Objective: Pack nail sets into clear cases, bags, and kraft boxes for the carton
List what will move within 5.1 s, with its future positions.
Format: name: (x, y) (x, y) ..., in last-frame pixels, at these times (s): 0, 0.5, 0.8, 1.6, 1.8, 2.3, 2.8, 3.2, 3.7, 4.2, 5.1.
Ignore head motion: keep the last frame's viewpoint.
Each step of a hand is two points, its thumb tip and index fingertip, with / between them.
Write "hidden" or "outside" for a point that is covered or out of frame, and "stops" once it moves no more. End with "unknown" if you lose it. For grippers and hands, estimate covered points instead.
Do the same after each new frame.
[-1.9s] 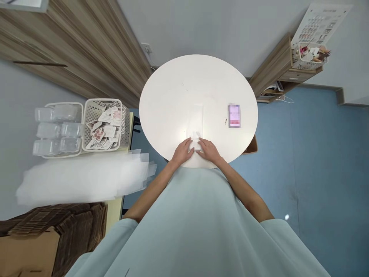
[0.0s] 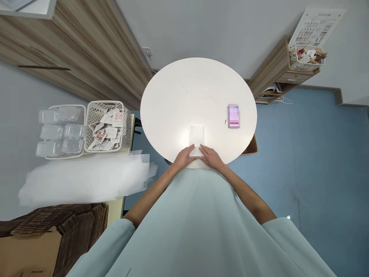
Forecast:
white padded bag containing a clear nail case: (197, 145) (196, 138) (196, 138) (196, 148) (195, 146) (197, 140) (184, 145) (166, 146) stops
left hand: (197, 157)/(196, 147) (193, 143)/(189, 147) (193, 140)/(190, 141) (197, 157)/(195, 146) (193, 150)/(192, 146) (191, 142)/(189, 141) (181, 150)/(179, 146) (164, 153)/(163, 146) (150, 168)/(151, 167) (51, 244)/(52, 246) (50, 250)/(66, 241)
right hand: (199, 157)/(198, 148) (202, 142)/(202, 144) (202, 139)/(203, 140) (197, 157)/(196, 150) (198, 150)/(197, 146) (201, 139)/(198, 135) (187, 152)/(186, 146) (169, 153)/(169, 147) (162, 164)/(164, 164) (82, 220)/(89, 217) (73, 243)/(75, 239)

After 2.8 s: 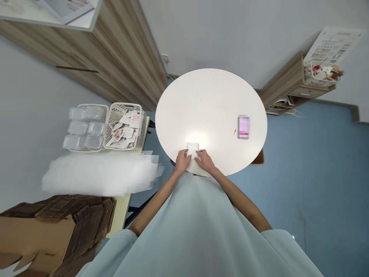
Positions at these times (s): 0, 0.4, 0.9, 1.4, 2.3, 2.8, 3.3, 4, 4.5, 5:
white padded bag containing a clear nail case: (193, 150) (176, 149) stops
brown kraft mailer box: (35, 242) (35, 242) (35, 242) (35, 242) (45, 235) outside (39, 199) (201, 143) (209, 143) (208, 142)
left hand: (189, 155)/(188, 150) (174, 156)/(173, 149) (160, 169)/(161, 169) (69, 230)/(69, 232) (65, 236)/(79, 229) outside (30, 267)/outside (203, 162)/(216, 157) (207, 164)/(211, 156) (200, 162)/(202, 161)
right hand: (195, 158)/(195, 151) (179, 157)/(179, 151) (172, 167)/(173, 167) (98, 212)/(103, 210) (85, 232)/(87, 229) (67, 242)/(69, 236) (46, 237)/(71, 193) (223, 155)/(224, 155) (229, 155)/(230, 155) unknown

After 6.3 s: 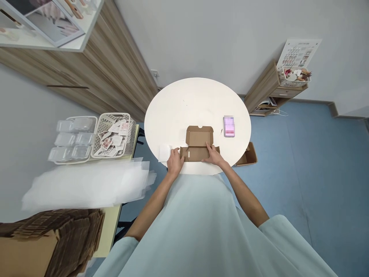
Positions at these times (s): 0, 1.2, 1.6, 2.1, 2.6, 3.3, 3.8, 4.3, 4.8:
white padded bag containing a clear nail case: (165, 153) (165, 153) (165, 153) (165, 153) (165, 153) (165, 153) (166, 152) (166, 153) (188, 149)
left hand: (183, 156)/(181, 150) (188, 156)/(188, 158) (189, 156)/(189, 157) (189, 156)/(189, 157) (188, 158)/(188, 158) (189, 157)/(188, 159) (167, 153)/(163, 150) (167, 154)/(160, 153) (184, 151)/(178, 149)
right hand: (202, 161)/(206, 142) (202, 161)/(205, 142) (220, 156)/(221, 153) (214, 157)/(214, 158) (211, 154)/(212, 156) (211, 155)/(212, 156) (212, 155)/(212, 156) (211, 155)/(213, 156) (212, 157)/(211, 159)

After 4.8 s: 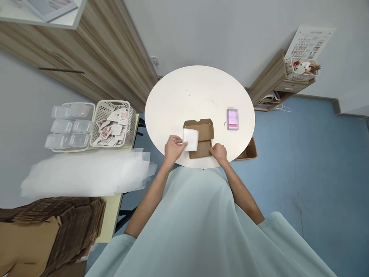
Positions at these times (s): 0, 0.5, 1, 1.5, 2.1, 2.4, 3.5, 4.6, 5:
white padded bag containing a clear nail case: (191, 140) (202, 144) (202, 144) (201, 141) (201, 141) hidden hidden hidden hidden
brown kraft mailer box: (201, 138) (204, 135) (202, 134) (201, 135) (202, 134) (202, 138) (202, 144) (205, 143) (206, 148)
left hand: (186, 143)/(180, 140) (197, 146)/(196, 144) (196, 146)/(196, 145) (188, 128)/(183, 119) (192, 130)/(188, 118) (191, 142)/(192, 130) (191, 154)/(194, 149) (193, 145)/(191, 143) (195, 146)/(194, 147)
right hand: (214, 150)/(212, 152) (212, 149)/(212, 149) (212, 148)/(212, 148) (215, 131)/(218, 129) (213, 129)/(215, 120) (214, 142)/(213, 132) (213, 155)/(211, 150) (217, 146)/(215, 147) (219, 147)/(218, 150)

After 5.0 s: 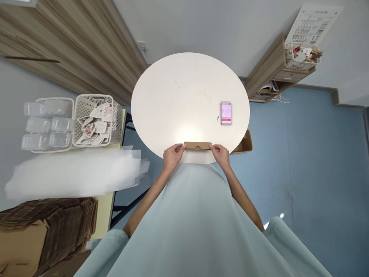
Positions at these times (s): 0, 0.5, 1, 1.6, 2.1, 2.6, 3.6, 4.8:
brown kraft mailer box: (197, 145) (198, 146) (198, 148) (203, 167) (228, 182) (257, 168) (253, 142) (233, 142)
left hand: (185, 145)/(184, 145) (185, 145)/(185, 146) (185, 148)/(185, 147) (195, 174)/(192, 169) (217, 187)/(215, 179) (245, 171)/(243, 165) (251, 146)/(248, 143) (238, 143)/(238, 143)
right hand: (211, 145)/(210, 147) (210, 146)/(210, 149) (211, 147)/(210, 147) (215, 173)/(214, 168) (242, 193)/(240, 187) (269, 178)/(267, 176) (252, 146)/(254, 145) (243, 149)/(242, 148)

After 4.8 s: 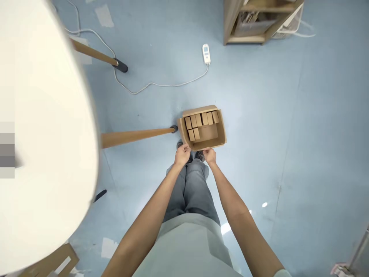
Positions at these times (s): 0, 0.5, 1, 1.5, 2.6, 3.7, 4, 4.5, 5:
left hand: (190, 148)/(192, 145) (203, 214)/(206, 201) unknown
right hand: (204, 152)/(203, 151) (226, 206)/(227, 202) outside unknown

